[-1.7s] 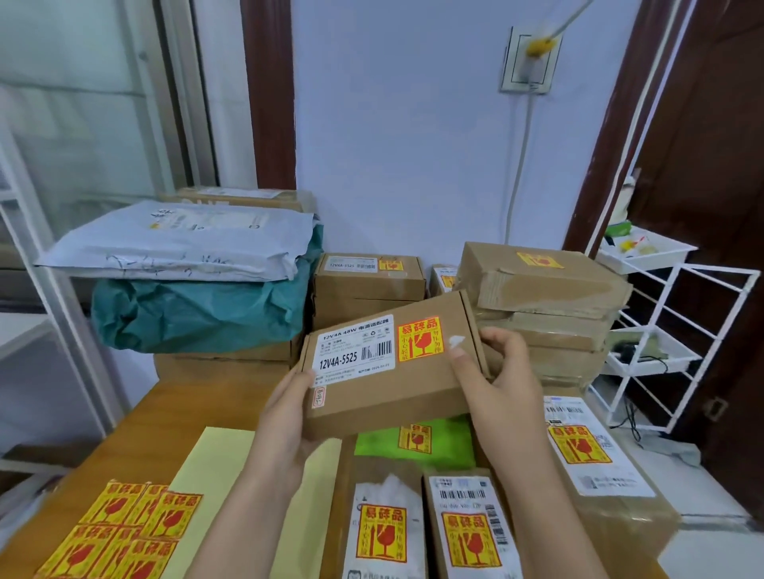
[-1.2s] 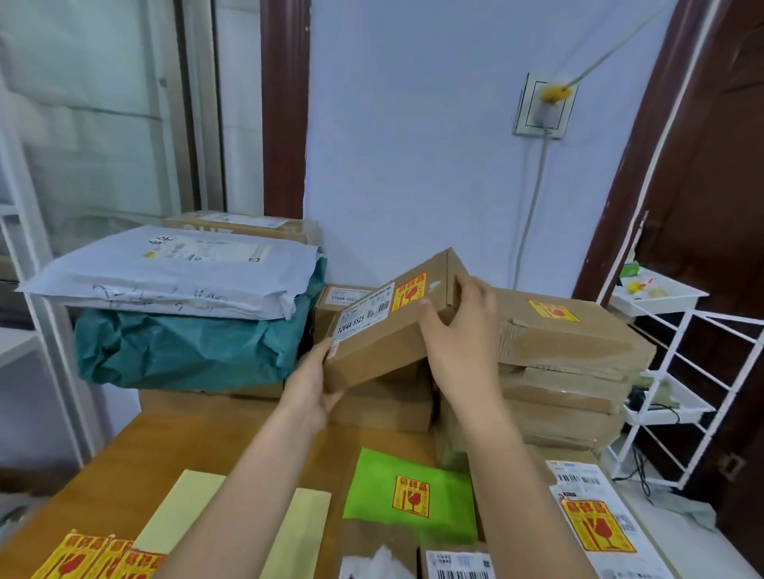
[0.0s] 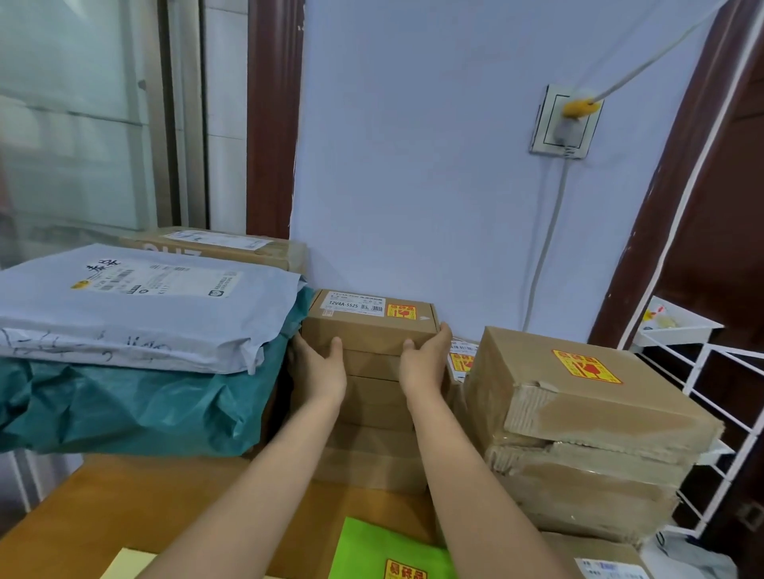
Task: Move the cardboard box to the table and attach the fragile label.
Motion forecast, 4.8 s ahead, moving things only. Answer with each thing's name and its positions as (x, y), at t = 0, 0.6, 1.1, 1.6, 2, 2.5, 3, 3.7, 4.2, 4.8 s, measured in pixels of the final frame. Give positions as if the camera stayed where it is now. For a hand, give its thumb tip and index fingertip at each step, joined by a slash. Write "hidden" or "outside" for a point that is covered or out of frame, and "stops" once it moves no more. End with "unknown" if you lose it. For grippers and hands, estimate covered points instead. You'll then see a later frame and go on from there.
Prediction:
bright green mailer: (400, 559) (400, 559) (400, 559) (400, 559) (400, 559) (400, 559) (400, 559) (400, 559) (400, 559) outside
wide flat cardboard box: (370, 460) (370, 460) (370, 460) (354, 484) (355, 477) (351, 465) (353, 467) (363, 464) (349, 460) (349, 460)
left hand: (332, 335)/(287, 324) (330, 391)/(300, 356) (329, 476)/(333, 424) (310, 520)/(317, 491) (338, 449)/(331, 451) (344, 447)/(338, 421) (343, 446)/(334, 423) (351, 449)/(335, 431) (320, 527)/(319, 520) (349, 566)/(356, 576)
right hand: (411, 341)/(444, 322) (386, 384)/(434, 361) (387, 505)/(404, 440) (386, 499)/(396, 461) (377, 476)/(390, 453) (376, 447)/(390, 432) (388, 375)/(413, 328) (369, 369)/(378, 321) (402, 521)/(410, 512) outside

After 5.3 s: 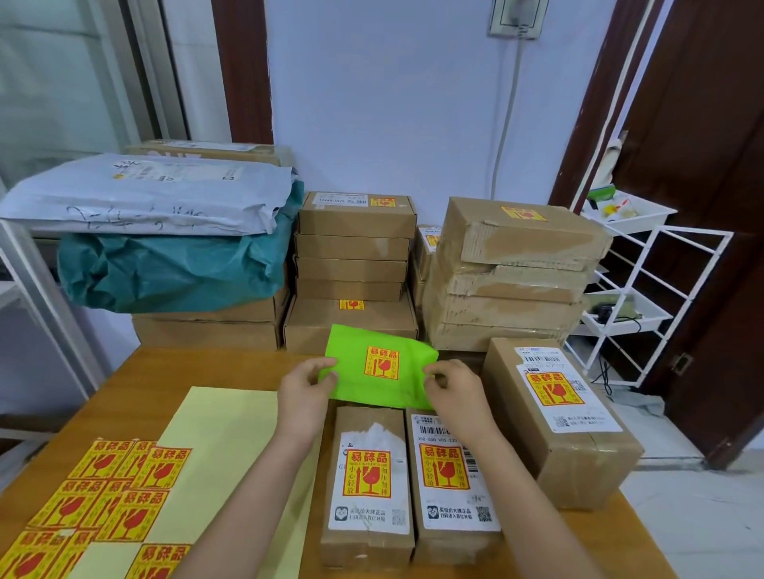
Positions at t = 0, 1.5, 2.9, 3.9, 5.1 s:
bright green mailer: (381, 364) (557, 376) (550, 367) stops
small cardboard box with torn label: (369, 481) (369, 481) (371, 482) (350, 287) (337, 182)
small cardboard box with barcode label: (450, 480) (450, 480) (445, 476) (437, 280) (390, 186)
left hand: (334, 373)/(339, 360) (542, 367)/(534, 344) (345, 449)/(351, 462) (329, 257)/(319, 275) (338, 175)/(322, 167)
right hand: (429, 376)/(421, 366) (603, 430)/(584, 406) (461, 472)/(460, 468) (457, 277)/(469, 255) (394, 191)/(401, 169)

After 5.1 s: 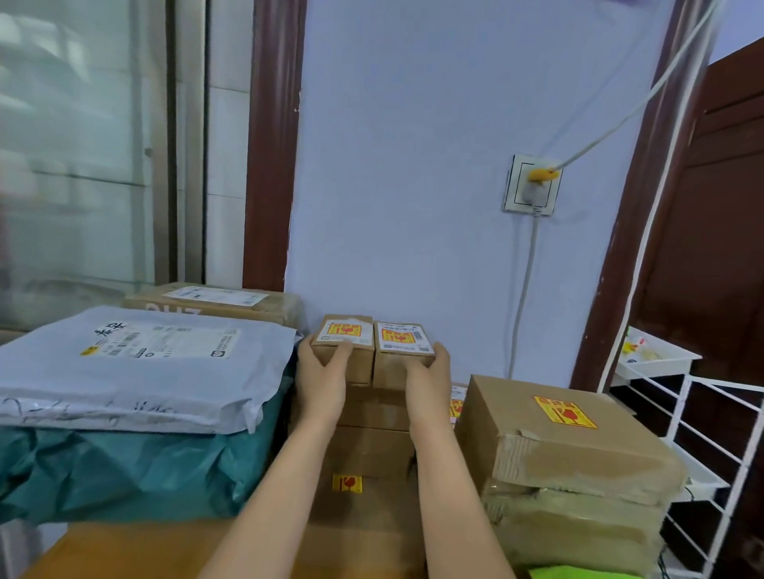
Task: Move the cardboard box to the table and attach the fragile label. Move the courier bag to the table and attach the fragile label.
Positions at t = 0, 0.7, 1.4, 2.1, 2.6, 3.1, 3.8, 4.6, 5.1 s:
bright green mailer: (579, 573) (579, 573) (579, 573) (579, 573) outside outside outside outside (373, 527)
left hand: (346, 341)/(329, 330) (342, 363)/(301, 341) (389, 552)/(402, 568) outside outside/(513, 564) outside outside outside outside
right hand: (407, 361)/(415, 337) (407, 379)/(444, 352) outside outside outside outside outside outside outside/(446, 554)

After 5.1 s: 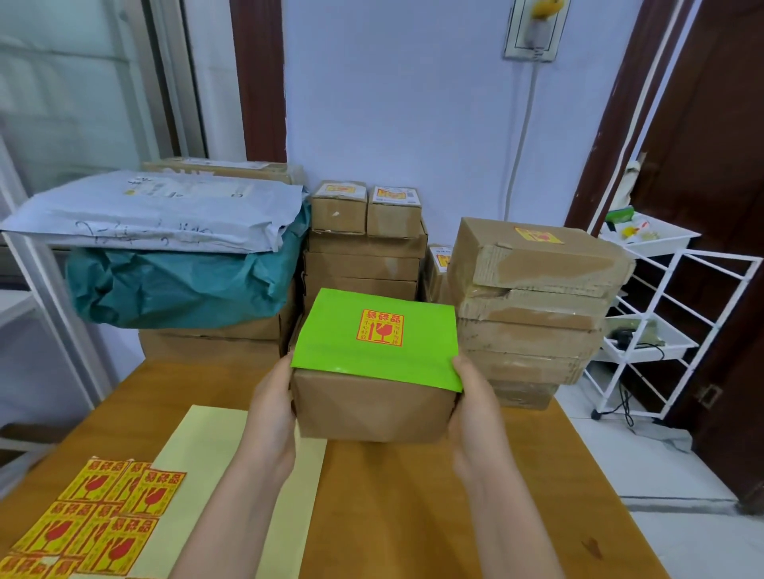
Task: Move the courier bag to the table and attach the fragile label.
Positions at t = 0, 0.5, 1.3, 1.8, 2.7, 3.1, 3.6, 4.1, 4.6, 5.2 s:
bright green mailer: (380, 334) (364, 274) (364, 276) (360, 277) (365, 282) stops
tall cardboard box: (376, 384) (361, 317) (360, 314) (358, 316) (356, 326) stops
white courier bag: (165, 209) (165, 209) (165, 209) (165, 209) (165, 209) (165, 209) (177, 205) (172, 205) (157, 161) (319, 340)
left hand: (303, 353)/(327, 349) (297, 287)/(305, 289) (300, 275)/(306, 280) (291, 291)/(291, 300) (193, 325)/(209, 313) (33, 206)/(48, 192) (65, 192)/(60, 209) (70, 185)/(72, 212) (29, 151)/(7, 161) (213, 369)/(192, 290)
right hand: (450, 359)/(435, 342) (419, 294)/(427, 283) (424, 272)/(416, 274) (422, 278)/(435, 269) (329, 317)/(321, 312) (299, 238)/(296, 237) (275, 192)/(278, 227) (234, 183)/(253, 203) (263, 152)/(275, 170) (418, 326)/(433, 343)

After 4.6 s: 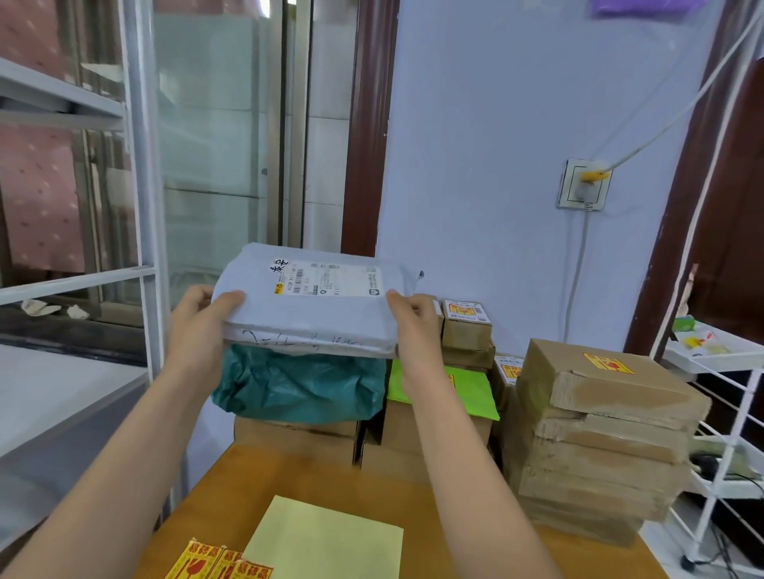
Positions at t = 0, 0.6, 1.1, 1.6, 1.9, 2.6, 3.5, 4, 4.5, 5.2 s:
white courier bag: (316, 298) (429, 454) outside outside outside outside outside outside outside outside
left hand: (238, 290)/(228, 299) (353, 470)/(330, 398) outside/(400, 541) outside/(388, 547) outside/(382, 548) outside outside/(425, 570) outside/(432, 571) outside outside
right hand: (388, 293)/(395, 306) (510, 446)/(524, 463) outside outside outside outside outside outside outside outside

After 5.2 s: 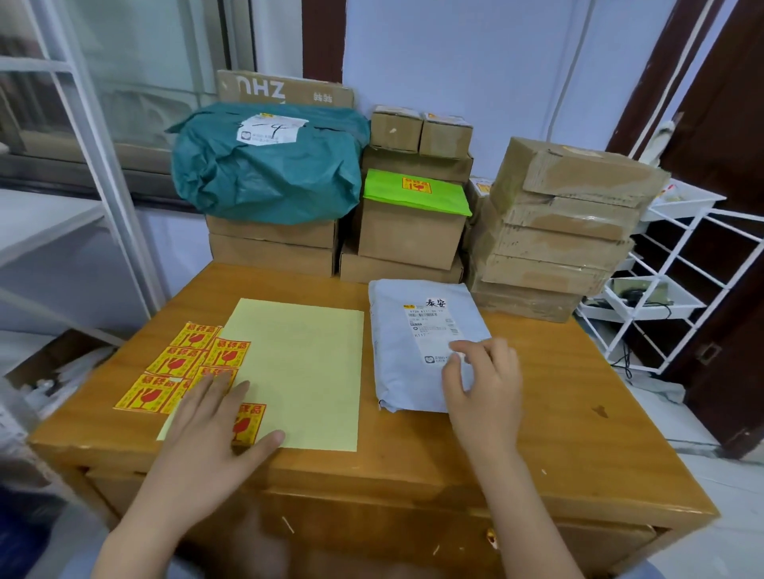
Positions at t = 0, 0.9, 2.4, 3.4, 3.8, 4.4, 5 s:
red and yellow fragile sticker: (243, 425) (243, 425) (241, 423) (241, 421) (238, 425) (286, 386) (429, 366)
left hand: (285, 431)/(251, 369) (232, 425)/(238, 376) (239, 412)/(240, 385) (240, 411)/(242, 400) (218, 400)/(245, 382) (198, 380)/(228, 372) (413, 338)/(411, 348)
right hand: (458, 354)/(451, 346) (244, 417)/(257, 375) (244, 404)/(253, 380) (256, 397)/(250, 391) (255, 398)/(250, 399) (310, 373)/(309, 377) (431, 349)/(434, 354)

